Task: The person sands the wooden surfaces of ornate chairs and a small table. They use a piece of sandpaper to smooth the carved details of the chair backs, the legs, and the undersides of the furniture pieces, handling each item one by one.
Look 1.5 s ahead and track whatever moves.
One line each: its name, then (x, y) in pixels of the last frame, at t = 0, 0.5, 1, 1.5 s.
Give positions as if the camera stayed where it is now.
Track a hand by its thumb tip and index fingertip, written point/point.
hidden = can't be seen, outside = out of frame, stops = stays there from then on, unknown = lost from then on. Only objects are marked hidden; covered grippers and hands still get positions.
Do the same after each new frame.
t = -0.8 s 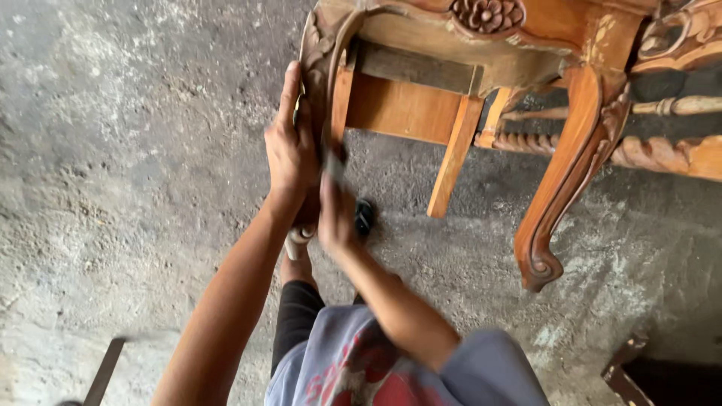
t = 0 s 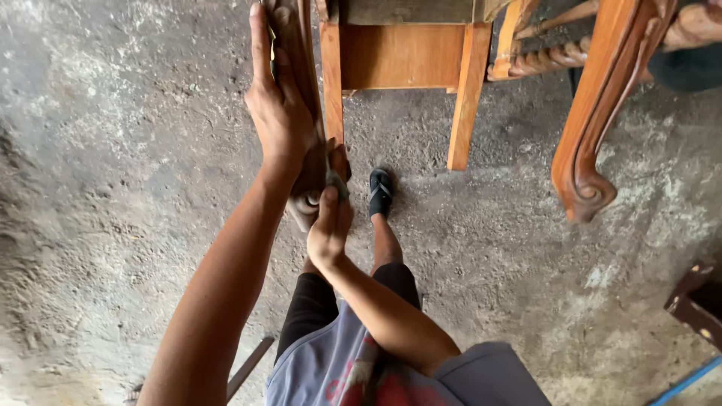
small folded gray sandpaper: (336, 185) (323, 227) (285, 253) (298, 251)
dark sandpaper sheet: (273, 54) (284, 77) (281, 252) (174, 325)
left hand: (275, 44)/(248, 6) (291, 82)/(269, 40) (266, 245)/(276, 229) (156, 306)/(170, 291)
right hand: (317, 212)/(308, 203) (320, 247)/(322, 238) (298, 287)/(290, 264) (319, 276)/(314, 253)

